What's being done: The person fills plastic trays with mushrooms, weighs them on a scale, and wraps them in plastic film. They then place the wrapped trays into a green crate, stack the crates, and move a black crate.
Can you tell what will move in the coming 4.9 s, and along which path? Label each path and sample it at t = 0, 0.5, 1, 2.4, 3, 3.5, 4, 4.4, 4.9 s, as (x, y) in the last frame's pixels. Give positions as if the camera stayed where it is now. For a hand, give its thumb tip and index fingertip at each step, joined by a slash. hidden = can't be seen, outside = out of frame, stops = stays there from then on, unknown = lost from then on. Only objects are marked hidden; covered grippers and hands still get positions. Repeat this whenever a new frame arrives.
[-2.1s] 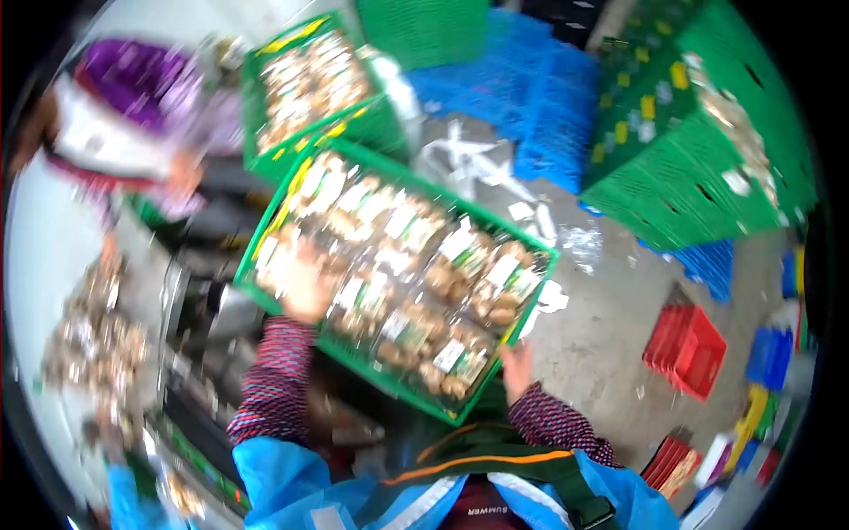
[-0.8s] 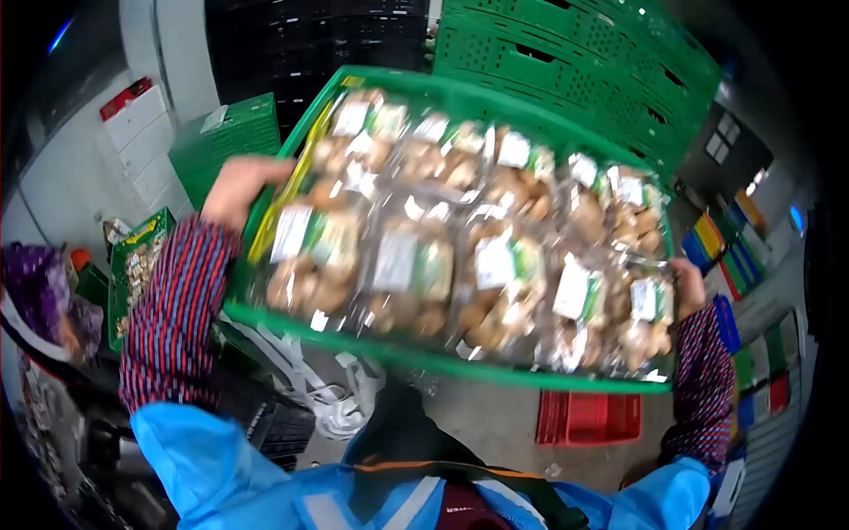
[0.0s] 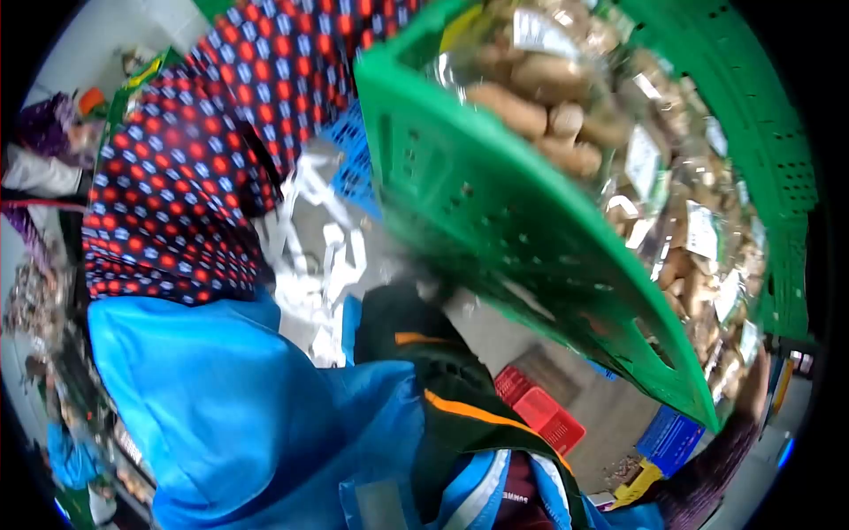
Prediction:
green crate of packed mushrooms: (585, 254) (606, 267) (597, 244) (615, 115) stops
black plastic crate: (234, 275) (234, 275) (234, 275) (193, 313) (215, 252) (329, 82) (400, 73) (384, 85) (384, 85)

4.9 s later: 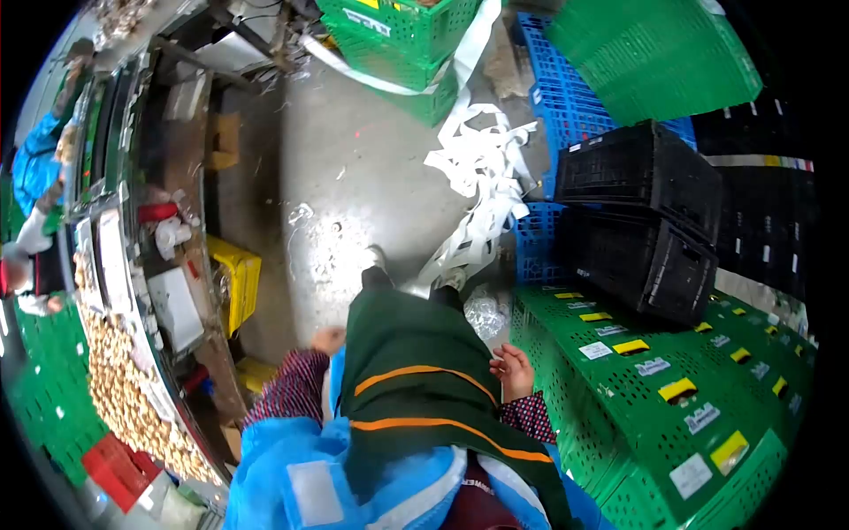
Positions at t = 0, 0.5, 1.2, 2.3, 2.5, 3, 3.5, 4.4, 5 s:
clear tray of mushrooms: hidden hidden hidden (72, 146) (72, 146) (72, 146) (72, 146) (85, 130) (81, 121)
clear plastic wrapping film: hidden hidden hidden (76, 136) (76, 136) (69, 140) (53, 152) (90, 130) hidden
left hand: (346, 333)/(345, 329) (253, 298)/(255, 292) (243, 173)/(254, 168) (57, 170)/(54, 175) (57, 172)/(52, 177) (63, 174)/(65, 177) (43, 177)/(49, 173) (77, 167)/(81, 162) (81, 134)/(86, 128)
right hand: (508, 353)/(505, 347) (398, 302)/(397, 296) outside (69, 107)/(71, 104) (74, 118)/(74, 119) (75, 104)/(78, 99) (44, 136)/(46, 139) (98, 94)/(103, 96) (111, 102)/(116, 108)

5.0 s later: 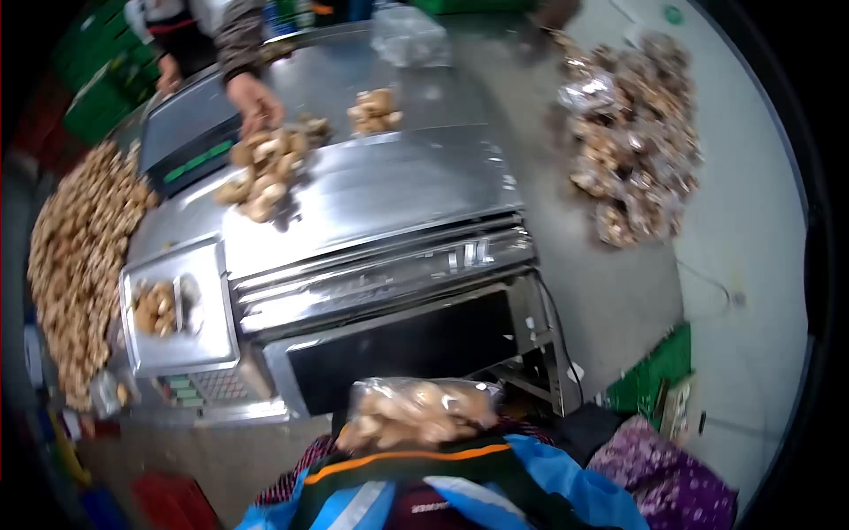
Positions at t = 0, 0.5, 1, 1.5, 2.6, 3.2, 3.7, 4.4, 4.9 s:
clear tray of mushrooms: (419, 415) (480, 403) (644, 257) (644, 257) (644, 257) hidden hidden hidden hidden
clear tray of mushrooms: (265, 172) (265, 172) (271, 173) (377, 197) (363, 207) (395, 349) (405, 413) (608, 255) hidden
left hand: (389, 415)/(401, 416) (463, 308)/(464, 328) (292, 152)/(256, 126) (382, 206)/(364, 139) (306, 169)/(319, 165) (319, 368)/(330, 369) (326, 425)/(335, 435) (345, 302)/(347, 290) (309, 146)/(301, 133)
right hand: (444, 403)/(431, 395) (538, 358)/(510, 346) (648, 309)/(629, 308) (482, 218)/(488, 198) (381, 151)/(371, 158) (456, 310)/(444, 305) (457, 384)/(452, 385) (651, 275)/(629, 264) (420, 94)/(423, 96)

